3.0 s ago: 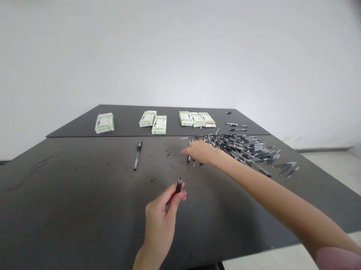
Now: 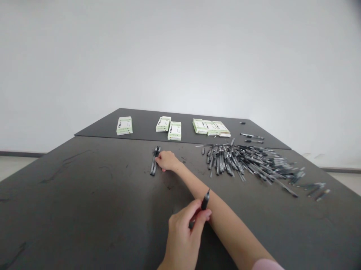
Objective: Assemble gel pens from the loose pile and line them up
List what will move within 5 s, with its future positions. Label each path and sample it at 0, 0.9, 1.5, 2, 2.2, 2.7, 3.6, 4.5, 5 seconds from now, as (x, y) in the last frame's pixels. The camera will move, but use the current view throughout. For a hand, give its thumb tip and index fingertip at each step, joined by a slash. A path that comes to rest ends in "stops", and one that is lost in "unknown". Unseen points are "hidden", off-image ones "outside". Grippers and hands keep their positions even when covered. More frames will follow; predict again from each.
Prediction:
clear gel pen with black grip: (199, 213) (206, 202) (208, 202) (219, 203) (221, 204) (223, 208) (227, 211) (206, 202) (205, 204)
capped black gel pen: (156, 162) (163, 159) stops
silver pen tip cone: hidden hidden hidden hidden hidden hidden (248, 170) (230, 192) (234, 199)
left hand: (206, 210)/(210, 205) (214, 198)/(209, 191) (216, 201)/(209, 192) (229, 203)/(221, 194) (229, 204)/(223, 195) (230, 208)/(227, 199) (235, 213)/(235, 205) (213, 207)/(214, 196) (211, 208)/(212, 199)
right hand: (155, 161)/(158, 159) (259, 162)/(253, 164) (318, 168)/(309, 168) (254, 173)/(251, 171) (255, 173)/(253, 172) (256, 173)/(254, 173) (250, 172)/(249, 171) (233, 194)/(231, 198) (238, 198)/(235, 205)

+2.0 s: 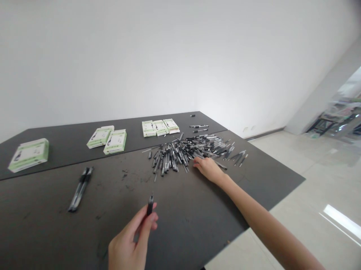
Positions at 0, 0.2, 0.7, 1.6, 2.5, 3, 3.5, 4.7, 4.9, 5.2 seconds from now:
clear gel pen with black grip: (145, 220) (145, 220) (146, 225) (152, 225) (121, 231) (125, 231) (129, 233) (131, 236) (133, 234) (135, 234)
silver pen tip cone: hidden hidden hidden (193, 163) (154, 203) (155, 209) (156, 213) (153, 218) stops
left hand: (153, 215)/(152, 205) (152, 217)/(153, 206) (153, 221)/(155, 210) (159, 223)/(162, 214) (128, 233)/(135, 216) (130, 233)/(138, 219) (133, 234)/(140, 220) (136, 234)/(145, 225) (138, 233)/(147, 222) (140, 233)/(148, 221)
right hand: (195, 164)/(195, 163) (196, 164)/(196, 164) (197, 164)/(198, 163) (194, 164)/(195, 163) (155, 204)/(155, 208) (157, 208)/(156, 216) (157, 210)/(157, 217) (163, 214)/(158, 219) (160, 218)/(158, 222) (154, 212)/(165, 227)

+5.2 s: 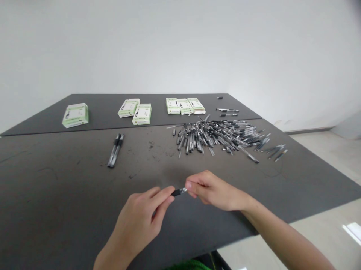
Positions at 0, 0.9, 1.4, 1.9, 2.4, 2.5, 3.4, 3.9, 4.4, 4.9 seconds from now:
clear gel pen with black grip: (165, 198) (162, 199) (163, 197) (163, 199) (166, 199) (165, 199) (164, 196) (151, 191) (143, 191) (143, 190)
silver pen tip cone: (185, 190) (186, 189) (184, 190) (185, 191) (185, 193) (185, 192) (181, 188) (170, 176) (162, 173) (162, 172)
left hand: (169, 198)/(176, 190) (169, 199)/(176, 192) (168, 198)/(175, 190) (169, 200)/(177, 193) (170, 199)/(177, 193) (171, 200)/(178, 194) (168, 198)/(174, 189) (156, 192)/(159, 184) (148, 191)/(153, 185) (147, 189)/(153, 183)
right hand: (186, 184)/(194, 200) (190, 197)/(187, 190) (185, 191)/(187, 194) (187, 197)/(187, 191) (185, 192)/(197, 203) (186, 194)/(193, 199) (182, 189)/(190, 199) (175, 132)/(179, 132) (170, 136)/(171, 131) (171, 135)/(171, 135)

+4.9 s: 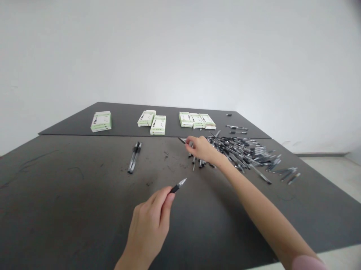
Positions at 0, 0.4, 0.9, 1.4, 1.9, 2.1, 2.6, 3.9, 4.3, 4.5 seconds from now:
clear gel pen with black grip: (166, 197) (172, 201) (180, 205) (181, 208) (188, 208) (188, 208) (192, 210) (189, 197) (187, 175) (170, 155)
silver pen tip cone: (183, 181) (189, 187) (198, 197) (200, 200) hidden hidden hidden hidden hidden hidden
clear pen cap with black clip: (186, 143) (209, 186) (215, 189) (215, 195) (211, 201) (212, 200) (216, 203) (204, 185) (196, 151) (175, 136)
left hand: (171, 196)/(174, 191) (177, 200)/(180, 193) (185, 206)/(187, 198) (187, 208)/(189, 201) (189, 210)/(193, 205) (190, 212)/(194, 206) (196, 212)/(200, 206) (191, 201)/(196, 196) (171, 202)/(170, 190) (174, 215)/(176, 203)
right hand: (188, 147)/(188, 147) (213, 188)/(214, 193) (218, 190)/(219, 199) (219, 196)/(218, 204) (217, 203)/(214, 208) (217, 205)/(224, 214) (274, 183)/(223, 166) (196, 201)/(201, 197) (188, 154)/(194, 166) (172, 136)/(176, 147)

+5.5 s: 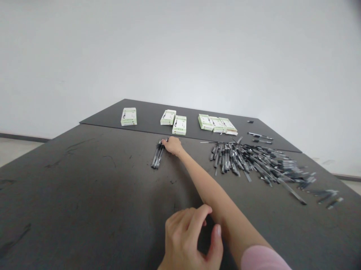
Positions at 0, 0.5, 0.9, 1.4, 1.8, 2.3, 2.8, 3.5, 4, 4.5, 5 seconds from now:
clear pen barrel with black grip: hidden hidden hidden hidden hidden (229, 158) (227, 159) (244, 178) (237, 200) (230, 203) (236, 207)
left hand: (209, 225)/(211, 212) (210, 226)/(214, 216) (208, 224)/(211, 221) (208, 225)/(210, 217) (210, 213)/(210, 214) (211, 209)/(207, 209) (211, 210)/(209, 211) (222, 191)/(217, 180) (243, 201)/(240, 198) (235, 204)/(232, 199) (241, 212)/(242, 205)

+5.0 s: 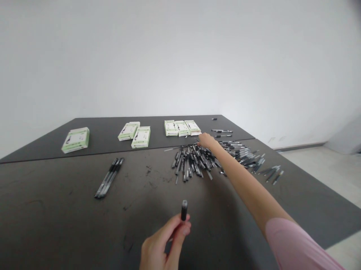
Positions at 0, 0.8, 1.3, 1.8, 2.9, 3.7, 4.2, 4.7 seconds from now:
black ink refill: hidden hidden (210, 135) (216, 171) (213, 173) (229, 184) (229, 184) (223, 183)

